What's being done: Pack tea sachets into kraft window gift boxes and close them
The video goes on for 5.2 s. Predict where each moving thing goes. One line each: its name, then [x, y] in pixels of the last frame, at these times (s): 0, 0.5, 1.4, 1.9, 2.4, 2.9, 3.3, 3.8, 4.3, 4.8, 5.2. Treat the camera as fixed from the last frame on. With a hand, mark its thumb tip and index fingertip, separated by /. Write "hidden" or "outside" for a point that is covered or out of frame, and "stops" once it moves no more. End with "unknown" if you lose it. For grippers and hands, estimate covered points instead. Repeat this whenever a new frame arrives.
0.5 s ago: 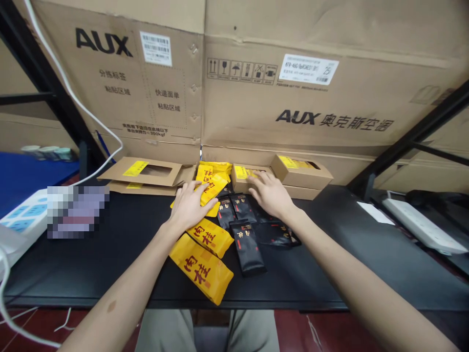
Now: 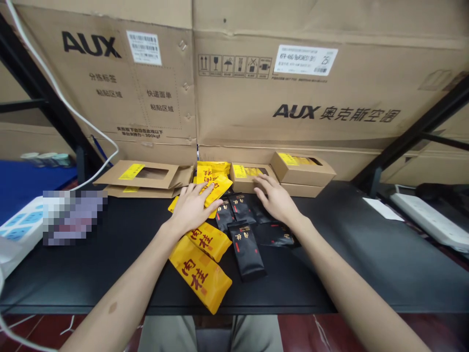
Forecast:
kraft window box with flaps: [142, 174] [144, 175] [243, 181] [244, 178] [242, 180] [251, 184] [246, 195] [246, 203] [227, 186] [240, 184] [248, 185]
left hand: [219, 199]/[214, 185] [166, 191]/[172, 176] [245, 206]/[263, 200] [213, 182]/[197, 160] [223, 189]/[210, 177] [226, 191]/[218, 184] [194, 160]/[207, 164] [245, 211]/[245, 193] unknown
right hand: [256, 189]/[253, 179] [280, 184]/[273, 185] [255, 205]/[243, 199] [265, 193]/[262, 186] [264, 193]/[262, 190] [262, 211]/[249, 193] [272, 194]/[261, 190] unknown

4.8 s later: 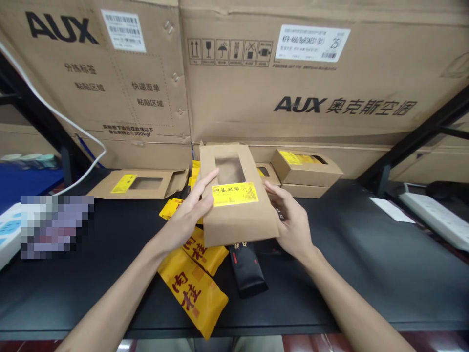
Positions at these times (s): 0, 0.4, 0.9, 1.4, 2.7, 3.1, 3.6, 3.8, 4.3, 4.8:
kraft window box with flaps: [234, 192] [243, 192] [234, 186] [241, 189] [238, 184] stops
left hand: [214, 193]/[215, 168] [226, 214]/[224, 175] [223, 206]/[215, 170] [219, 215]/[221, 176] [222, 219]/[221, 173] [222, 216]/[219, 174] [222, 215]/[220, 174] [222, 213]/[220, 173] [227, 217]/[219, 172] [224, 212]/[219, 173]
right hand: [262, 206]/[262, 183] [267, 204]/[266, 185] [257, 223]/[252, 195] [270, 209]/[264, 207] [258, 209]/[261, 207] stops

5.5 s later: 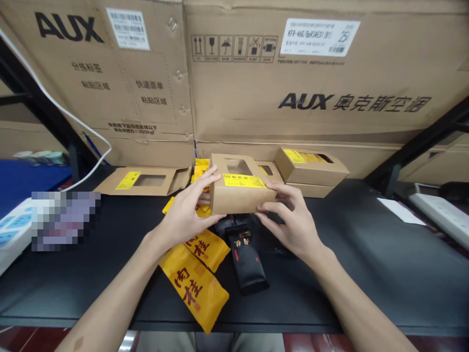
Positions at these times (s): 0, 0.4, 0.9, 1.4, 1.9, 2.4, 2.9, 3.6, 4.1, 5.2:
kraft window box with flaps: [241, 183] [241, 182] [241, 180] [242, 176] [219, 164] [94, 188] [107, 208] [114, 206] [121, 207] [120, 209]
yellow tea sachet: [193, 287] [193, 287] [193, 287] [193, 287] [193, 287] [193, 287] [193, 287] [176, 275] hidden hidden
left hand: [221, 212]/[221, 177] [224, 213]/[221, 176] [227, 213]/[218, 175] [225, 207]/[219, 175] [213, 184]/[207, 171] [120, 221]/[87, 208] [124, 243]/[102, 223] [124, 246]/[103, 226] stops
right hand: [259, 210]/[259, 208] [259, 208]/[258, 206] [258, 207]/[267, 178] [258, 209]/[266, 186] [254, 213]/[248, 202] [241, 224]/[236, 215] [217, 233]/[213, 229] [167, 240]/[166, 240] outside outside

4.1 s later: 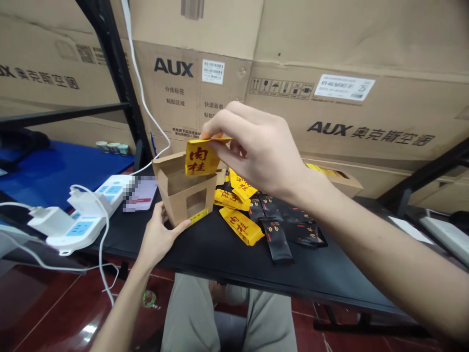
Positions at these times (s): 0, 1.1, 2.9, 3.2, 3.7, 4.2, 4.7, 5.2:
yellow tea sachet: [203, 156] [190, 161] hidden [198, 208] stops
yellow tea sachet: [242, 226] [242, 226] [242, 226] [242, 226] [229, 226] [233, 223] [243, 206] [239, 207]
right hand: [220, 139]/[203, 142] [203, 154]/[174, 136] unknown

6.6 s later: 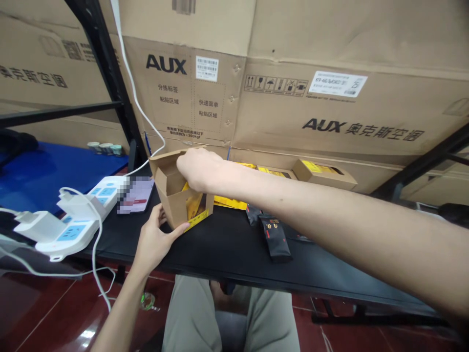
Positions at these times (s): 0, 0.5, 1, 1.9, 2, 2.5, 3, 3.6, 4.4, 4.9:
kraft window box with flaps: [183, 194] [186, 192] [185, 192] [181, 188] [181, 188] [178, 190] stops
yellow tea sachet: [243, 183] [243, 183] [243, 183] [243, 183] [244, 185] [270, 179] [285, 186] [287, 187] [284, 190] [282, 190]

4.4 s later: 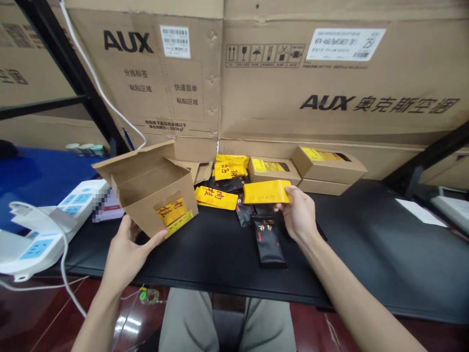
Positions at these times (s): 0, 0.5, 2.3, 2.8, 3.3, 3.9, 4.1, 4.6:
kraft window box with flaps: [152, 194] [152, 194] [166, 200] [166, 199] [166, 196] [162, 194] [161, 194] [153, 196]
yellow tea sachet: [267, 192] [266, 192] [137, 158] [164, 215] [171, 213] [176, 207] [175, 208] [172, 210]
yellow tea sachet: [216, 198] [216, 198] [216, 198] [216, 198] [216, 198] [216, 198] [218, 198] [234, 192]
right hand: [282, 186]/[280, 189] [282, 186]/[281, 190] [142, 133]/[159, 148] [139, 201]/[137, 204] [149, 202]/[153, 209] [236, 198]/[226, 192] [237, 210]/[226, 198] [252, 185]/[253, 189]

